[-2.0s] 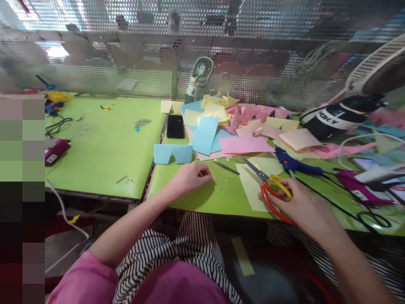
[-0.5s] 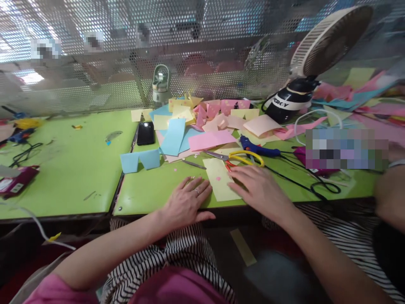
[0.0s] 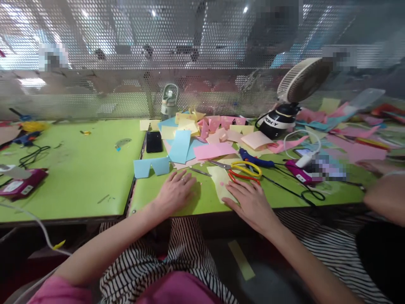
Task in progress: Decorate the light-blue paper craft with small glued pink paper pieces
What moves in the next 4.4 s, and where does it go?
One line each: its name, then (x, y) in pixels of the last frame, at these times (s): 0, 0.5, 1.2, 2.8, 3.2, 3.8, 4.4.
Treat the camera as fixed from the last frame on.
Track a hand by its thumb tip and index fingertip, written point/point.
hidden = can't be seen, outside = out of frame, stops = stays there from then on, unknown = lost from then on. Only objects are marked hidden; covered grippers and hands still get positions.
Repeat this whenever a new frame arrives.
metal tweezers: (200, 171) (198, 158) (194, 148) (192, 151) stops
light-blue paper glasses: (152, 166) (152, 166) (152, 166) (153, 166) (154, 166) (159, 161) (163, 161)
blue hot glue gun: (252, 159) (252, 159) (252, 159) (253, 159) (267, 148) (210, 169) (188, 176)
left hand: (195, 189)/(196, 179) (190, 158)/(191, 158) (188, 148)/(189, 153) (140, 171)/(137, 170) (144, 169)/(140, 168) (147, 162)/(146, 156) (152, 164)/(155, 162)
right hand: (223, 195)/(223, 185) (219, 197)/(217, 184) (218, 186)/(216, 174) (260, 165)/(253, 159) (277, 150)/(277, 142) (206, 173)/(207, 181) (183, 181)/(182, 188)

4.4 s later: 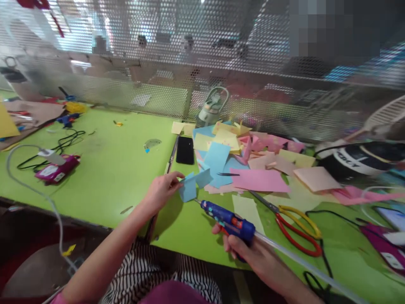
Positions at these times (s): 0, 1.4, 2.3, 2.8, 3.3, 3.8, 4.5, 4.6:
light-blue paper glasses: (195, 183) (191, 173) (203, 201) (202, 201) (204, 198) (205, 199) stops
blue hot glue gun: (231, 223) (244, 251) (239, 240) (257, 233) (222, 228) (213, 222) (218, 221) (218, 221)
left hand: (181, 183)/(184, 180) (180, 180)/(176, 182) (184, 196)/(187, 193) (183, 194)/(186, 192) (183, 193)/(189, 189) (187, 202)/(191, 184) (189, 201)/(190, 193) (189, 200)/(190, 192)
right hand: (227, 232)/(216, 230) (227, 263)/(225, 254) (219, 255)/(217, 241) (235, 244)/(228, 233) (209, 237)/(210, 233) (202, 232)/(205, 229) (205, 227)/(212, 229) (206, 228)/(212, 229)

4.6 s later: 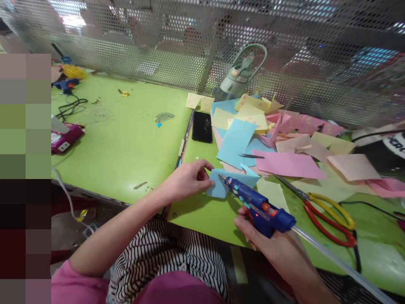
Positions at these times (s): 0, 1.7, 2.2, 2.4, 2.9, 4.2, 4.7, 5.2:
blue hot glue gun: (261, 209) (256, 206) (256, 208) (257, 207) (255, 207) (320, 213) (273, 215) (250, 207)
right hand: (235, 213)/(238, 214) (232, 208)/(235, 209) (231, 211)/(237, 212) (231, 212)/(237, 213) (232, 213)/(239, 216) (292, 210)/(302, 209) (254, 224)/(260, 221) (235, 216)/(240, 214)

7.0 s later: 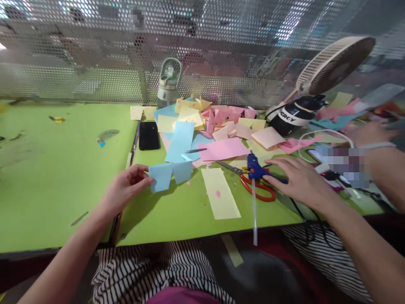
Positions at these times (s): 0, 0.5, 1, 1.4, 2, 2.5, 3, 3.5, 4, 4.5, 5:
light-blue paper glasses: (171, 174) (171, 176) (171, 175) (172, 175) (174, 179) (179, 185) (165, 178) (162, 180) (161, 181) (162, 181) (164, 174)
small pink paper piece: (218, 193) (218, 193) (218, 193) (218, 193) (216, 192) (201, 185) (158, 170) (157, 169) (152, 171) stops
left hand: (153, 178)/(150, 173) (154, 179)/(151, 173) (155, 179)/(152, 173) (154, 178)/(154, 173) (156, 181)/(156, 176) (160, 186)/(159, 180) (157, 178)/(156, 171) (157, 179)/(157, 171) (158, 178)/(157, 172) (158, 180)/(158, 173) (158, 180)/(158, 175)
right hand: (260, 175)/(260, 167) (220, 195)/(220, 197) (218, 194)/(221, 199) (218, 190)/(224, 193) (216, 185)/(218, 189) (199, 182)/(204, 183) (159, 167)/(164, 166) (157, 169)/(163, 166) (155, 169)/(161, 168) (156, 170)/(161, 168) (156, 170)/(158, 162)

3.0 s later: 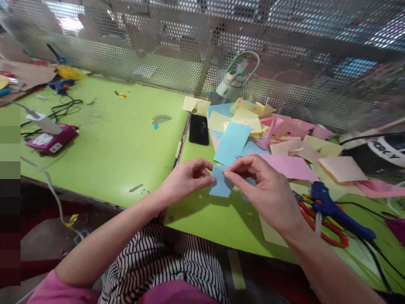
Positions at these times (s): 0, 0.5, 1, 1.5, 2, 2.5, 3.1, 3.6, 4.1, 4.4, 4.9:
light-blue paper glasses: (225, 182) (222, 184) (222, 184) (222, 184) (227, 179) (228, 178) (230, 177) (240, 175) (235, 177) (232, 177) (232, 176)
small pink paper piece: (224, 172) (221, 171) (217, 171) (217, 172) (216, 173) (217, 171) hidden hidden (219, 168) stops
right hand: (226, 170)/(230, 170) (222, 171)/(228, 169) (220, 171)/(229, 172) (220, 171)/(227, 171) (219, 171)/(226, 165) (220, 171)/(220, 162) (229, 175)/(212, 172) (223, 185)/(212, 163) (226, 166)/(225, 164) (222, 168)/(221, 164) (221, 166)/(222, 169)

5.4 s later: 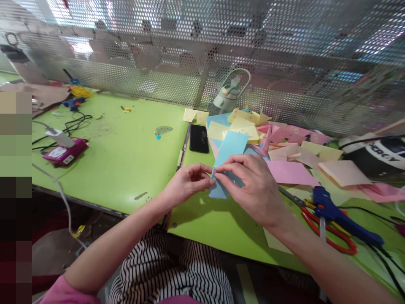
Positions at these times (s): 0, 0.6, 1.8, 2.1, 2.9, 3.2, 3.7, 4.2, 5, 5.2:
light-blue paper glasses: (229, 181) (229, 181) (226, 186) (226, 184) (222, 183) (222, 183) (222, 182) (224, 185) (220, 175) (222, 176)
left hand: (217, 182)/(214, 175) (219, 180)/(213, 174) (213, 176)/(210, 174) (212, 175)/(208, 173) (211, 175)/(210, 171) (212, 176)/(210, 172) (211, 173)/(210, 170) (211, 175)/(209, 172) (207, 171)/(204, 168) (207, 171)/(204, 169)
right hand: (220, 171)/(217, 171) (220, 172)/(219, 169) (220, 172)/(226, 175) (218, 170)/(222, 169) (215, 169)/(215, 170) (215, 169)/(217, 173) (217, 168)/(218, 168) (211, 171)/(218, 171) (214, 173)/(221, 174) (211, 169)/(216, 172)

